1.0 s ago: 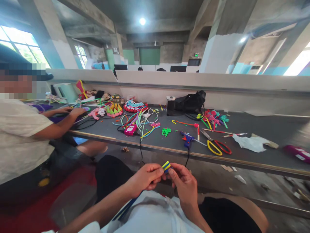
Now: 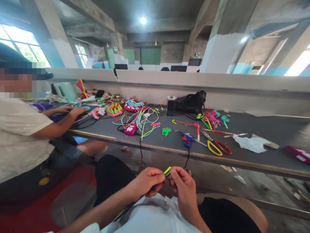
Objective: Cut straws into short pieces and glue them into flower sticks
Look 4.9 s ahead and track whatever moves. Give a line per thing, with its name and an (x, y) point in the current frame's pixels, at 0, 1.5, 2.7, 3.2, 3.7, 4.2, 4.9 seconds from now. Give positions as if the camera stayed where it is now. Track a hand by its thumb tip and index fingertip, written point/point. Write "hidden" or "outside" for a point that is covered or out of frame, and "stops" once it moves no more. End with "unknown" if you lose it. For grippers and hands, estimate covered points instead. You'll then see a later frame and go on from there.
bundle of blue and yellow straws: (137, 199) (137, 200) (149, 146) (147, 141) (146, 140) (148, 136) (153, 136)
scissors with red and yellow handles: (214, 143) (214, 143) (214, 143) (200, 144) (183, 145) (170, 140) (178, 136)
left hand: (167, 175)/(165, 185) (168, 174)/(166, 183) (167, 134)/(166, 139) (163, 129)/(163, 133) (164, 129)/(163, 133) (163, 128)/(162, 133) (168, 128)/(167, 134)
right hand: (172, 170)/(169, 172) (173, 172)/(170, 165) (200, 138)/(203, 135) unknown

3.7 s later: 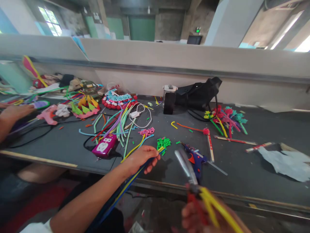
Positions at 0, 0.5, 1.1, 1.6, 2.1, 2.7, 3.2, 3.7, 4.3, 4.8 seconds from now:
bundle of blue and yellow straws: (128, 183) (131, 177) (140, 178) (136, 176) (140, 182) (143, 179) (142, 176) (141, 173) (148, 195) (144, 196)
scissors with red and yellow handles: (196, 190) (172, 176) (187, 170) (182, 179) (181, 177) (181, 177) (179, 170) (179, 167) (191, 170) (188, 175)
left hand: (161, 153)/(159, 159) (159, 153)/(157, 161) (169, 156)/(167, 165) (164, 148)/(162, 156) (170, 161)/(169, 167) (170, 161)/(170, 166) (171, 158)/(168, 163) (170, 153)/(167, 159) (183, 178)/(179, 189) (181, 181)/(178, 194)
right hand: (195, 224)/(181, 195) (171, 178)/(165, 177) (181, 173)/(178, 171) (185, 182)/(173, 179) (179, 180)/(173, 179) (177, 183)/(173, 179) (176, 166)/(172, 174) (173, 162)/(175, 172) (177, 175)/(181, 162) (176, 183)/(178, 169)

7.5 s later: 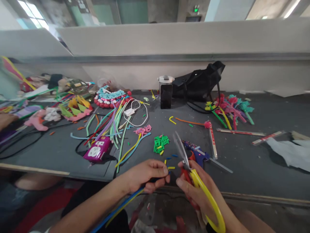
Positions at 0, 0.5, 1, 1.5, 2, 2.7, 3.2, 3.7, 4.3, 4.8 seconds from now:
bundle of blue and yellow straws: (137, 193) (136, 211) (136, 208) (132, 202) (133, 197) (136, 195) (141, 184) (138, 191) (137, 209) (138, 189)
scissors with red and yellow handles: (191, 172) (189, 189) (187, 187) (194, 175) (177, 187) (177, 182) (178, 175) (189, 176) (188, 193) (188, 183)
left hand: (170, 171)/(168, 181) (177, 198)/(173, 209) (176, 199)/(173, 213) (169, 179)/(164, 188) (165, 168)/(164, 175) (167, 166)/(166, 173) (169, 159)/(166, 167) (171, 172)/(170, 180) (177, 198)/(174, 211) (164, 164)/(164, 173)
right hand: (176, 179)/(179, 168) (176, 199)/(175, 176) (178, 197)/(175, 179) (181, 180)/(181, 169) (168, 191)/(168, 184) (172, 181)/(168, 184) (173, 172)/(170, 180) (175, 180)/(178, 171) (177, 195)/(175, 179) (180, 185)/(175, 176)

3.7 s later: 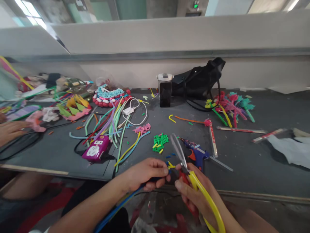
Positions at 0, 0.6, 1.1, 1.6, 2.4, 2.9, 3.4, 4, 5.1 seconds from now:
bundle of blue and yellow straws: (137, 190) (135, 209) (137, 188) (137, 188) (139, 191) (141, 184) (141, 180) (136, 181) (132, 172)
scissors with red and yellow handles: (189, 175) (188, 191) (187, 182) (181, 186) (178, 188) (177, 179) (188, 170) (234, 173) (184, 164)
blue hot glue gun: (198, 155) (198, 155) (198, 155) (198, 155) (198, 155) (198, 155) (198, 155) (198, 155) (193, 150)
left hand: (171, 171)/(170, 179) (176, 197)/(174, 210) (164, 163)/(163, 172) (162, 158)/(162, 166) (165, 167)/(166, 173) (167, 161)/(165, 168) (167, 159)/(167, 168) (167, 160)/(166, 168) (162, 148)/(159, 153)
right hand: (175, 179)/(177, 170) (176, 194)/(174, 178) (179, 184)/(174, 175) (174, 191)/(169, 182) (169, 190)/(168, 188) (170, 176)/(170, 186) (181, 167)/(177, 172) (232, 175)/(233, 166) (187, 170)/(179, 159)

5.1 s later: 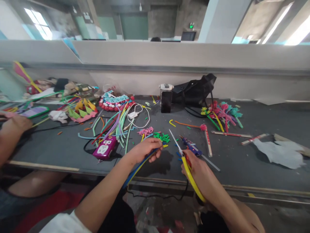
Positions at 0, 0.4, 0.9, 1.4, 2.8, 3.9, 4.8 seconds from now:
bundle of blue and yellow straws: (140, 165) (140, 164) (138, 161) (148, 173) (146, 170) (145, 173) (145, 164)
scissors with red and yellow handles: (185, 160) (196, 158) (183, 154) (197, 157) (184, 171) (177, 169) (178, 163)
blue hot glue gun: (192, 148) (193, 143) (189, 137) (191, 139) stops
left hand: (166, 145)/(163, 150) (166, 146)/(162, 150) (160, 135)/(158, 140) (168, 145)/(167, 152) (165, 147)/(163, 155) (169, 152)/(166, 161) (168, 147)/(164, 155)
right hand: (187, 164)/(180, 156) (195, 163)/(190, 154) (186, 160)/(181, 149) (201, 162)/(198, 154) (181, 171)/(175, 167) (171, 167)/(170, 174) (173, 157)/(171, 169)

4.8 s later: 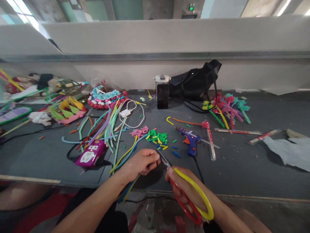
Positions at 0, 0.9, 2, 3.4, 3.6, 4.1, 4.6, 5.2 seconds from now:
bundle of blue and yellow straws: (136, 178) (145, 206) (140, 191) (137, 178) (138, 182) (148, 173) (152, 216) (146, 188)
scissors with red and yellow handles: (175, 174) (194, 183) (176, 191) (176, 179) (196, 172) (208, 171) (199, 179) (195, 180)
left hand: (163, 155)/(159, 163) (177, 193)/(174, 204) (164, 170)/(163, 176) (162, 155)/(159, 163) (164, 163)/(162, 171) (167, 153)/(164, 158) (185, 192)/(181, 203) (168, 171)/(164, 180)
right hand: (169, 169)/(168, 181) (179, 189)/(180, 173) (164, 196)/(165, 191) (170, 174)/(171, 184) (192, 167)/(183, 171) (203, 166)/(194, 161) (182, 188)/(184, 167) (183, 185)/(181, 172)

